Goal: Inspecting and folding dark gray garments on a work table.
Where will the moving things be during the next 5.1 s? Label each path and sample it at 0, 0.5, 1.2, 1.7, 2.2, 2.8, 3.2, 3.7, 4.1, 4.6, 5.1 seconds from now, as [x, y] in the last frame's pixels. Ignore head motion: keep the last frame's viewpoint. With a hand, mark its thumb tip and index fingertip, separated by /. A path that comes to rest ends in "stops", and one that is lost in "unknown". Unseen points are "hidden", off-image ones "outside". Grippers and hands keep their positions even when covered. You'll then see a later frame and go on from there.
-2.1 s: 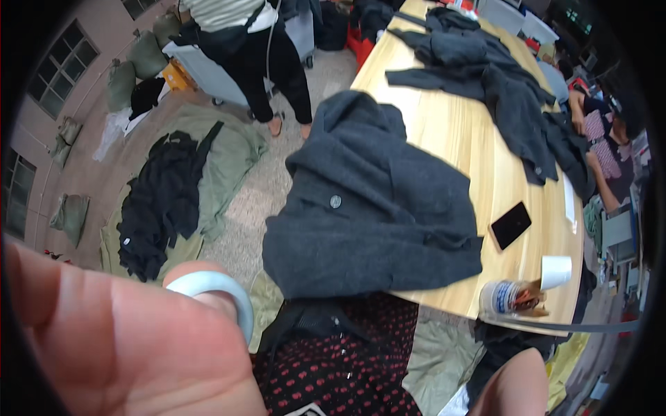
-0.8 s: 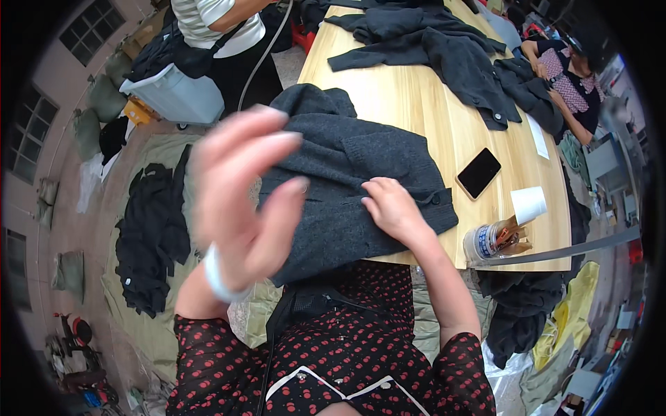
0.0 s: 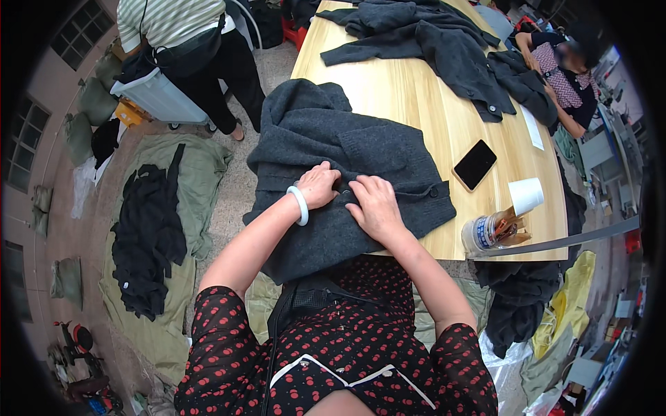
dark gray buttoned cardigan: [341, 177] [330, 183] [333, 180] [338, 180] [336, 173] [339, 172] [340, 180] [341, 181] [341, 188] [337, 179] [322, 177]
left hand: [334, 194]/[335, 184] [338, 199]/[336, 191] [341, 200]/[338, 191] [339, 200]/[336, 195] [341, 190]/[339, 195] [342, 192]/[335, 195] [342, 206]/[334, 202] [334, 195]/[331, 195] [345, 198]/[338, 196] [312, 197]/[308, 187] [283, 213]/[279, 206]
right hand: [352, 203]/[355, 189] [349, 212]/[352, 209] [352, 210]/[350, 207] [352, 211]/[352, 207] [350, 202]/[351, 194] [351, 202]/[351, 192] [352, 206]/[351, 199] [354, 198]/[351, 193] [362, 197]/[363, 184] [379, 165]/[387, 149] [371, 138]/[376, 128]

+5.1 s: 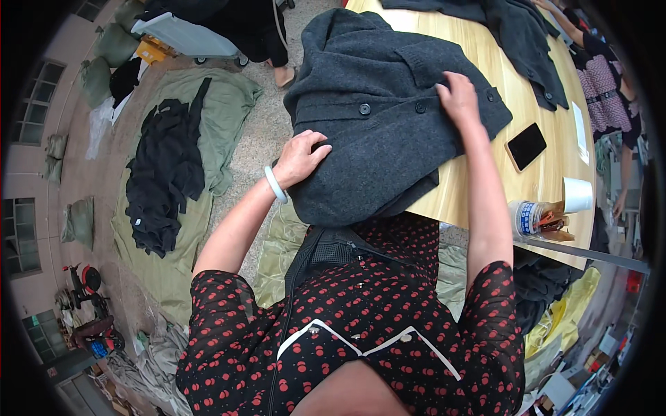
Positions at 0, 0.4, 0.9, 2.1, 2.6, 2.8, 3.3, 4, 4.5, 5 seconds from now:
dark gray buttoned cardigan: [380, 112] [389, 101] [400, 108] [398, 113] [389, 107] [385, 103] [383, 105] [382, 107] [380, 116] [387, 113]
left hand: [326, 146]/[322, 139] [360, 108]/[353, 97] [364, 108]/[356, 105] [348, 105]/[350, 100] [353, 109]/[353, 104] [352, 112]/[353, 107] [354, 108]/[354, 102] [363, 120]/[354, 112] [376, 131]/[369, 123] [375, 124]/[372, 127]
right hand: [433, 84]/[438, 75] [369, 132]/[366, 118] [367, 123]/[368, 119] [386, 125]/[380, 120] [385, 127]/[380, 122] [383, 130]/[379, 125] [385, 127]/[384, 114] [378, 130]/[378, 126] [397, 131]/[392, 124] [389, 138]/[384, 130]

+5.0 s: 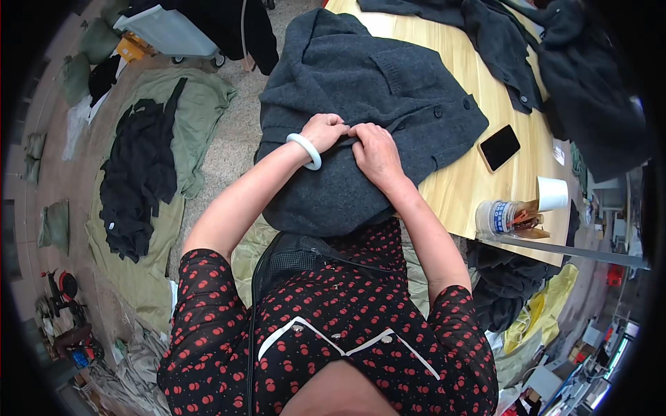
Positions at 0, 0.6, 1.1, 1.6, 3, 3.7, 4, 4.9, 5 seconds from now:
dark gray buttoned cardigan: [359, 116] [362, 116] [358, 117] [359, 120] [265, 196] [175, 125] hidden hidden hidden
left hand: [347, 128]/[344, 130] [347, 138]/[338, 135] [342, 140]/[338, 133] [343, 139]/[343, 132] [318, 213]/[336, 186] [56, 119]/[68, 109] unknown
right hand: [361, 141]/[355, 134] [359, 140]/[357, 130] [358, 139]/[356, 130] [361, 136]/[358, 131] [340, 230]/[319, 172] [377, 115]/[375, 117] [381, 120]/[380, 117] [408, 30]/[415, 17] [405, 22]/[411, 9]

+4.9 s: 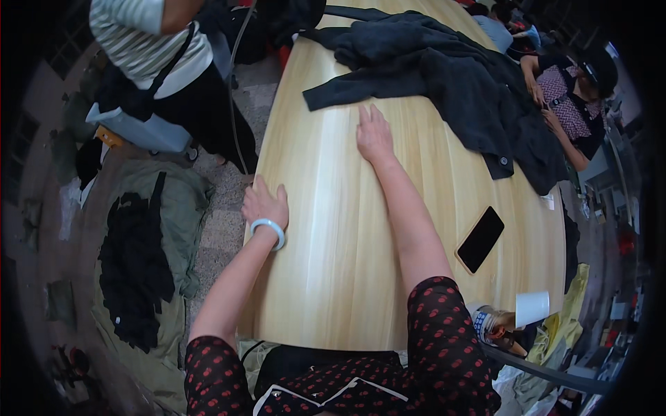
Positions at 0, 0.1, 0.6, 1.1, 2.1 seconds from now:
dark gray knit garment: hidden hidden [375, 136] [375, 136] [389, 168]
right hand: [356, 125]/[362, 106] [351, 115]/[356, 94] [355, 130]/[361, 116] [320, 227]/[315, 215] [391, 94]/[388, 91]

